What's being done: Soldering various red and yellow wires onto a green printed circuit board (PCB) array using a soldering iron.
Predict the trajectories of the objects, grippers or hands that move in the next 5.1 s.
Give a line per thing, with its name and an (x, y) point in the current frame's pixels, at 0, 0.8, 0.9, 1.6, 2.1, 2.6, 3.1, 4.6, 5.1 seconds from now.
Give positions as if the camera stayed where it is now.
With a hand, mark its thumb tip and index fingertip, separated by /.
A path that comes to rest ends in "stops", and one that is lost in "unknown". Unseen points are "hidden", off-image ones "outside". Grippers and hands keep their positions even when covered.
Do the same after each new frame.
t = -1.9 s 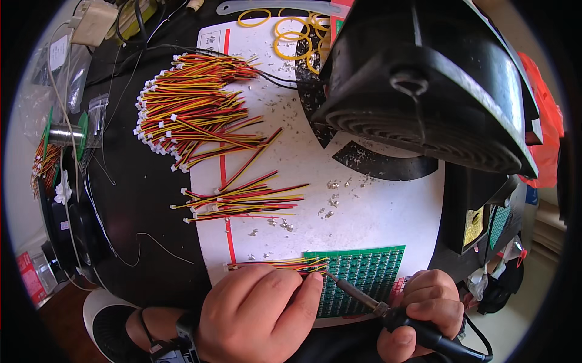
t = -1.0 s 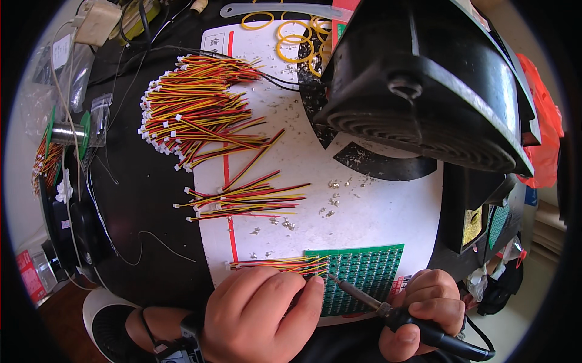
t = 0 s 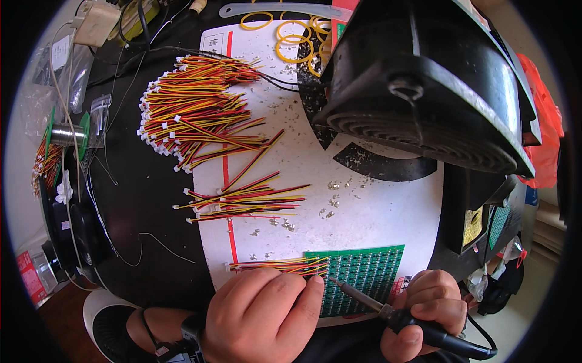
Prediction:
black-handled soldering iron: (403, 320) (398, 321) (398, 320) (400, 320) (402, 321) (413, 325) (419, 318) (409, 318) (401, 318)
red and yellow connector wire: hidden hidden hidden hidden hidden hidden hidden (324, 311) (305, 276)
left hand: (300, 291)/(316, 280) (298, 291)/(311, 282) (299, 291)/(312, 281) (303, 295)/(317, 281) (302, 294)/(318, 282) (300, 287)/(315, 279) (236, 258)/(247, 251) (301, 296)/(316, 293) (299, 289)/(315, 279)
right hand: (402, 338)/(424, 307) (390, 337)/(416, 308) (389, 336)/(415, 306) (396, 335)/(417, 307) (400, 335)/(423, 306) (420, 342)/(434, 310) (428, 331)/(438, 303) (406, 329)/(424, 301) (396, 329)/(418, 305)

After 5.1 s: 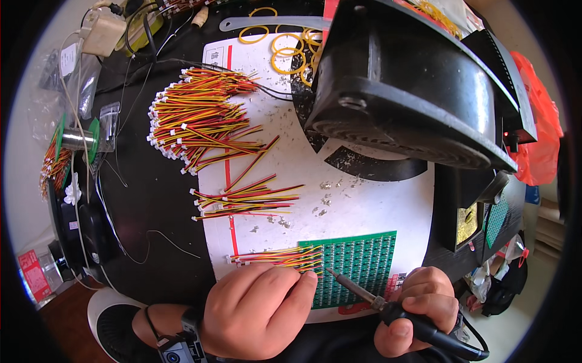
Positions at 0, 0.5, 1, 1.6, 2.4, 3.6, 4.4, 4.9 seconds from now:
black-handled soldering iron: (395, 313) (392, 314) (402, 326) (387, 324) (382, 322) (381, 317) (398, 326) (400, 320)
left hand: (297, 284)/(311, 273) (301, 285)/(313, 274) (299, 286)/(311, 274) (304, 291)/(316, 282) (302, 286)/(312, 277) (299, 286)/(308, 277) (270, 275)/(277, 271) (190, 230)/(191, 225)
right hand: (389, 323)/(412, 301) (383, 326)/(409, 302) (403, 347)/(423, 314) (379, 344)/(405, 315) (369, 332)/(397, 314) (375, 330)/(398, 310) (396, 331)/(412, 312) (398, 326)/(413, 307)

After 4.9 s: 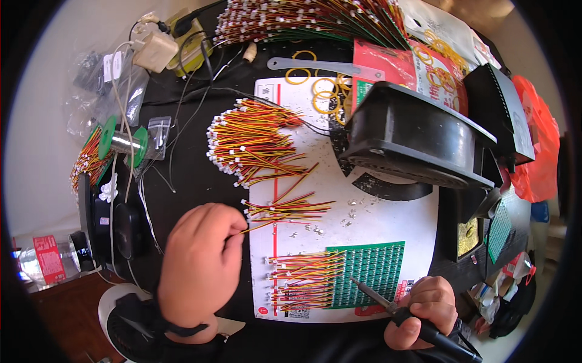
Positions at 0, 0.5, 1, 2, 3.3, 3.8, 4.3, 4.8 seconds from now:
black-handled soldering iron: (405, 317) (403, 320) (401, 320) (393, 317) stops
red and yellow connector wire: (264, 224) (301, 316) (314, 320) (323, 283) stops
left hand: (228, 239)/(231, 233) (287, 298)/(293, 297) (304, 297)/(321, 291) (318, 296)/(328, 284) stops
right hand: (403, 321)/(416, 306) (402, 327)/(416, 309) (400, 329)/(415, 310) (390, 329)/(407, 310) (389, 325)/(406, 308) (384, 324)/(402, 307) (390, 325)/(407, 310) (384, 324)/(401, 310)

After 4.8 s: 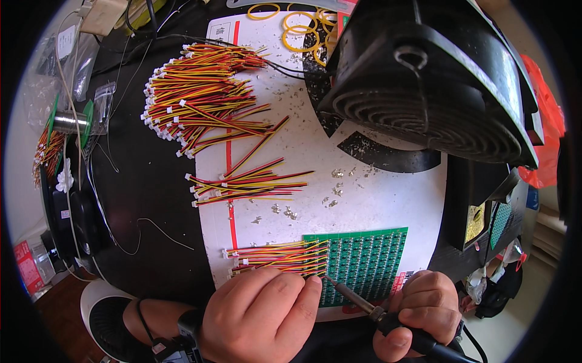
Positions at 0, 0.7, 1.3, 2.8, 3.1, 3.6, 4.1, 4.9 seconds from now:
black-handled soldering iron: (392, 324) (402, 329) (416, 329) (428, 323) (438, 323) (437, 325) (431, 322) (419, 321)
green circuit board array: (355, 267) (355, 267) (304, 263) (337, 269) (336, 302) (339, 281) (344, 269) (344, 269)
red and yellow connector wire: (257, 146) (257, 146) (257, 146) (257, 146) (257, 146) (257, 146) (264, 149) (232, 223)
left hand: (301, 292)/(314, 282) (304, 288)/(317, 281) (276, 301)/(265, 243) (314, 298)/(358, 264) (323, 315)/(354, 281) (310, 313)/(348, 277) (241, 193)/(237, 173) (226, 240)/(224, 239)
right hand: (385, 334)/(407, 314) (398, 335)/(414, 317) (415, 339)/(425, 315) (439, 332)/(442, 307) (450, 331)/(448, 308) (450, 337)/(450, 311) (444, 333)/(445, 307) (426, 332)/(439, 304)

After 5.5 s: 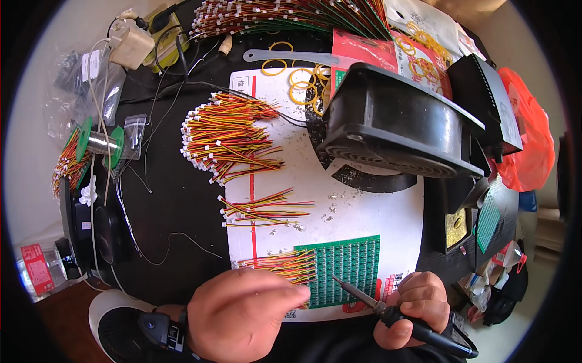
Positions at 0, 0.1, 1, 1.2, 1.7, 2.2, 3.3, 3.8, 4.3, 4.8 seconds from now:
black-handled soldering iron: (394, 316) (393, 316) (373, 317) (371, 316) (371, 316) (381, 319) (382, 322) (374, 319) (376, 322) (388, 322)
red and yellow connector wire: (300, 304) (308, 316) (303, 283) (303, 283) (304, 283) (308, 289) (310, 287) (302, 285) (299, 284) hidden
left hand: (288, 294)/(286, 289) (293, 308)/(303, 303) (293, 295)/(307, 286) (297, 297)/(309, 286) (301, 294)/(311, 286) (304, 298)/(316, 293) (305, 296)/(319, 290) (296, 296)/(310, 286) (295, 295)/(307, 286) (290, 301)/(303, 294)
right hand: (395, 328)/(409, 305) (392, 328)/(407, 306) (369, 323)/(387, 309) (366, 322)/(384, 308) (367, 323)/(384, 308) (375, 327)/(395, 312) (371, 325)/(389, 313) (351, 329)/(380, 314) (365, 324)/(382, 313) (390, 325)/(402, 313)

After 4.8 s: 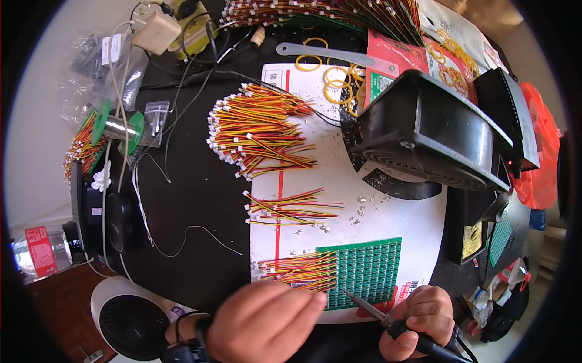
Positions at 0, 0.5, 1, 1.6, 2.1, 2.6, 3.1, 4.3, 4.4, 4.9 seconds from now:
black-handled soldering iron: (400, 329) (396, 330) (395, 327) (392, 329) (393, 327) (383, 324) (385, 324) stops
red and yellow connector wire: hidden (272, 211) (244, 313) (297, 328) (332, 310) (315, 291) stops
left hand: (305, 303)/(320, 297) (234, 207)/(246, 197) (243, 278)/(252, 277) (295, 311)/(305, 308) (317, 306)/(328, 303) (310, 300)/(324, 293) (310, 301)/(327, 291) (319, 304)/(325, 298) stops
right hand: (403, 332)/(414, 321) (394, 334)/(408, 321) (391, 329)/(406, 319) (388, 334)/(405, 321) (389, 334)/(405, 319) (383, 328)/(398, 318) (382, 328)/(399, 318) (383, 329)/(399, 318) (383, 329)/(399, 318) (388, 331)/(401, 322)

